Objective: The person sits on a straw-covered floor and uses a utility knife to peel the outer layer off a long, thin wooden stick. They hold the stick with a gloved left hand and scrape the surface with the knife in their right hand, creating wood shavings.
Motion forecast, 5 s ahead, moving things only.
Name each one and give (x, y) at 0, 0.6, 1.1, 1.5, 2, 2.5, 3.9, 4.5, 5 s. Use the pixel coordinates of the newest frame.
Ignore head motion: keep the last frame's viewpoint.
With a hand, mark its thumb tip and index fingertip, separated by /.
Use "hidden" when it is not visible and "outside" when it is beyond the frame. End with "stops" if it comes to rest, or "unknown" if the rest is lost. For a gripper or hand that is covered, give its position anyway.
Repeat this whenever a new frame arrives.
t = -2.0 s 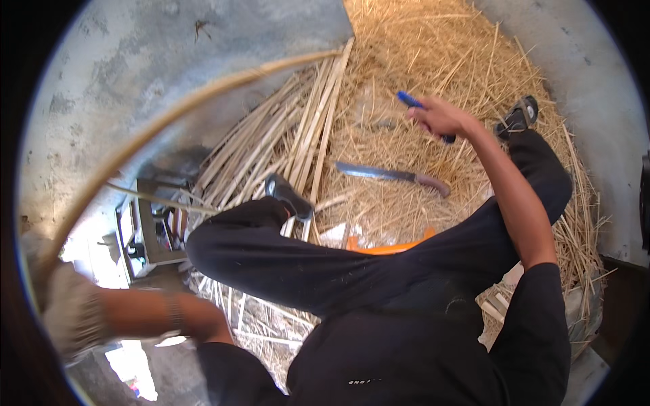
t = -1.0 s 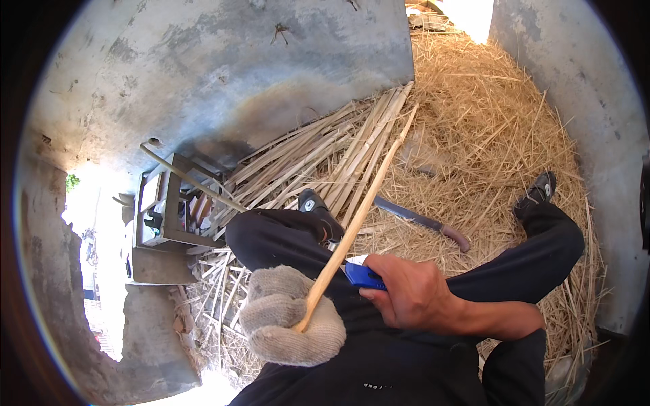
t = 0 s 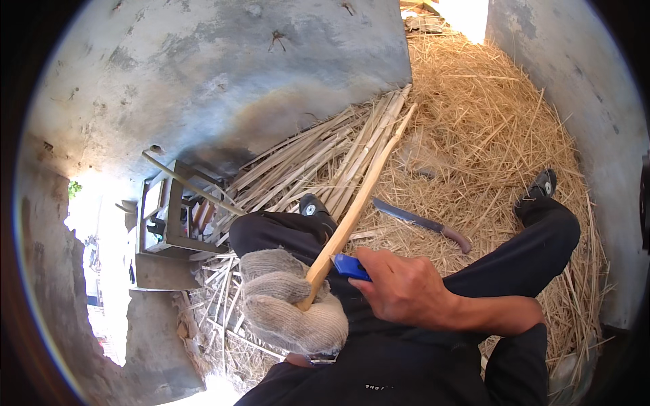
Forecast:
long thin wooden stick: (357, 205) (367, 197) (396, 193) (374, 190) (385, 188) (384, 185) (377, 179) (364, 183) (361, 176)
dark blue utility knife: (355, 268) (370, 253) (408, 195) (367, 262) (386, 221) (370, 259) (361, 232) (363, 230) (366, 225)
left hand: (249, 296)/(295, 289) (255, 299)/(299, 293) (298, 331)/(332, 313) (249, 320)/(306, 304) (278, 322)/(289, 293) (304, 317)/(266, 289) (258, 302)/(309, 297) (253, 300)/(304, 297) (239, 300)/(289, 288)
right hand: (350, 282)/(364, 264) (362, 271)/(379, 256) (396, 202)/(410, 201) (362, 278)/(381, 266) (367, 262)/(387, 253) (363, 272)/(385, 259) (368, 235)/(381, 229) (365, 237)/(377, 233) (367, 232)/(379, 229)

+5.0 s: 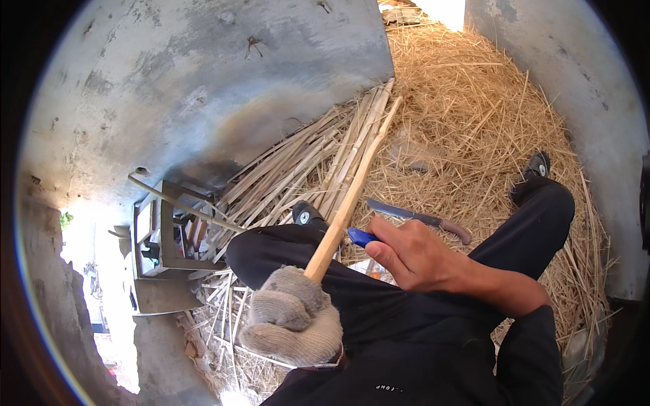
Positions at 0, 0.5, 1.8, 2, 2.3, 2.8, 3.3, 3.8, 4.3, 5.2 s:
long thin wooden stick: (353, 193) (363, 192) (335, 210) (333, 212) (331, 214) (328, 218) (338, 215) (347, 212) (355, 199) (356, 199)
dark blue utility knife: (364, 239) (362, 238) (343, 237) (377, 184) (391, 193) (398, 203) (398, 189) (366, 245) (356, 213) (375, 173)
left hand: (245, 341)/(293, 318) (269, 363)/(313, 325) (223, 339)/(276, 329) unknown
right hand: (366, 247)/(377, 241) (365, 251)/(380, 243) (349, 238)/(360, 234) (373, 197)/(381, 192) (381, 198)/(390, 193) (396, 206)/(405, 222) (396, 199)/(399, 215) (369, 264)/(372, 248) (376, 224)/(385, 221) (398, 182)/(405, 179)

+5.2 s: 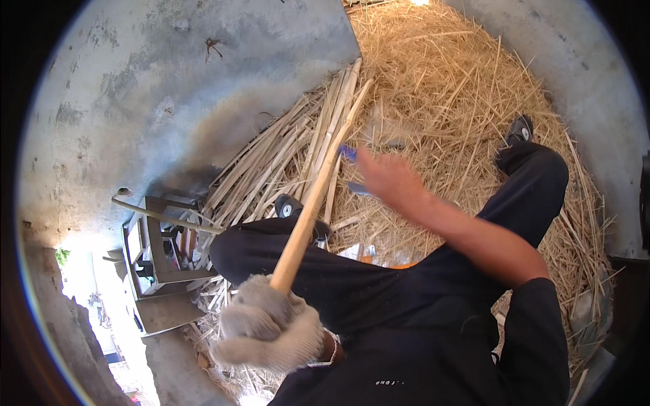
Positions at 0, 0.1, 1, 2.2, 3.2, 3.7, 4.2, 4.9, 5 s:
long thin wooden stick: (321, 185) (327, 199) (322, 193) (317, 183) (303, 200) (303, 216) (312, 217) (356, 189) (355, 192)
dark blue utility knife: (350, 154) (410, 118) (353, 151) (347, 158) (357, 154) (348, 158) (383, 139) (368, 246) (369, 247)
left hand: (217, 353)/(271, 339) (206, 367)/(259, 355) (204, 366)/(263, 344) (194, 338)/(254, 326) (188, 365)/(215, 337) (199, 383)/(210, 372) (215, 372)/(209, 373) (370, 366)/(349, 343) (369, 368)/(349, 344)
right hand: (375, 160)/(382, 157) (404, 128)/(409, 127) (360, 162)/(371, 160) (355, 170)/(367, 165) (355, 163)/(366, 160) (350, 169)/(361, 164) (383, 143)/(392, 146) (368, 261)/(373, 239) (368, 262)/(374, 241)

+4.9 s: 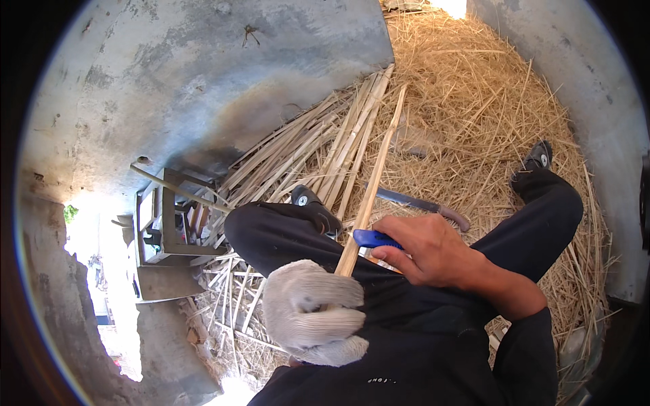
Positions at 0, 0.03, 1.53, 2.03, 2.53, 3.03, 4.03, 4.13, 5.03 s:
long thin wooden stick: (375, 183) (374, 185) (357, 176) (357, 175) (357, 183) (343, 185) (360, 188) (344, 184) (332, 181)
dark blue utility knife: (378, 240) (378, 241) (363, 209) (381, 168) (390, 150) (356, 209) (397, 142) (387, 138) (353, 191)
left hand: (362, 353)/(345, 327) (360, 355)/(345, 328) (295, 286)/(307, 291) (321, 279)/(313, 294) (261, 281)/(292, 297) (255, 281)/(285, 295) (279, 296)/(299, 303) (256, 282)/(283, 292) (239, 271)/(265, 285)
right hand: (376, 253)/(383, 234) (376, 255)/(384, 236) (362, 218)/(379, 212) (376, 181)/(389, 180) (378, 157)/(392, 162) (351, 220)/(369, 213) (386, 152)/(400, 156) (379, 148)/(391, 155) (349, 199)/(366, 196)

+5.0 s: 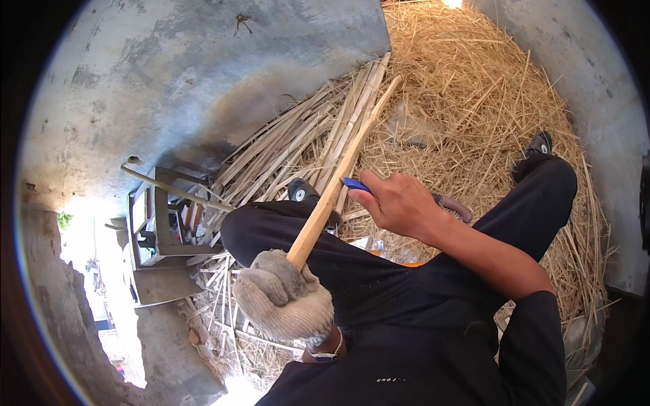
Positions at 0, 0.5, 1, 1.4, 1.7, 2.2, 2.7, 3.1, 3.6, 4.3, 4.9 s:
long thin wooden stick: (340, 176) (338, 168) (338, 171) (342, 174) (340, 174) (347, 173) (345, 174) (346, 175) (332, 191) (315, 205) (308, 201)
dark blue utility knife: (357, 185) (367, 148) (357, 181) (375, 151) (361, 185) (370, 165) (361, 182) (369, 168) (422, 116) (360, 162) (365, 169)
left hand: (242, 281)/(272, 294) (246, 275)/(277, 291) (244, 276)/(278, 291) (241, 284)/(278, 298) (238, 281)/(274, 298) (262, 290)/(291, 301) (254, 287)/(286, 305) (249, 286)/(283, 303) (267, 290)/(241, 306) (221, 323)/(177, 350) (233, 313)/(186, 331)
right hand: (354, 194)/(372, 189) (366, 157)/(380, 161) (354, 187)/(371, 184) (373, 158)/(387, 163) (360, 194)/(372, 195) (368, 171)/(385, 175) (361, 189)/(376, 192) (368, 174)/(381, 179) (418, 117)/(424, 127) (359, 169)/(375, 170) (365, 171)/(378, 180)

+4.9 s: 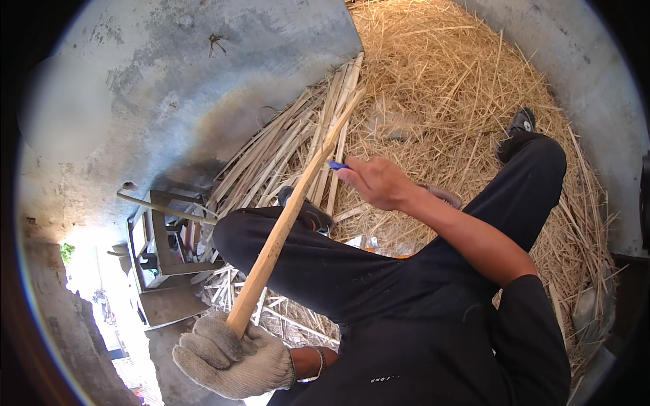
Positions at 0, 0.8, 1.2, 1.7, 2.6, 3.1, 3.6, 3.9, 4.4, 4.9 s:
long thin wooden stick: (292, 205) (297, 200) (305, 199) (300, 197) (379, 205) stops
dark blue utility knife: (341, 167) (358, 142) (348, 166) (345, 168) (360, 146) (435, 182) (421, 185) (412, 184) stops
light blue utility knife: hidden hidden hidden hidden (154, 280) (157, 273) (148, 279) (182, 274) (351, 195) (426, 161)
green utility knife: hidden hidden hidden hidden hidden hidden hidden hidden (342, 183) (357, 204)
left hand: (228, 316)/(186, 336) (202, 327)/(212, 331) (196, 337)/(231, 344) (190, 320)/(217, 322) (145, 277)/(144, 284) (157, 269)/(158, 274) (150, 279)/(152, 285) (184, 281)/(186, 280) (337, 208)/(339, 206) (268, 235)/(262, 226)
right hand: (340, 169)/(356, 177) (349, 149)/(363, 143) (336, 177)/(343, 158) (343, 172)/(339, 178) (343, 157)/(341, 154) (426, 184)/(432, 184) (425, 187)/(431, 179) (395, 211)/(400, 211) (346, 198)/(347, 207) (424, 170)/(420, 172)

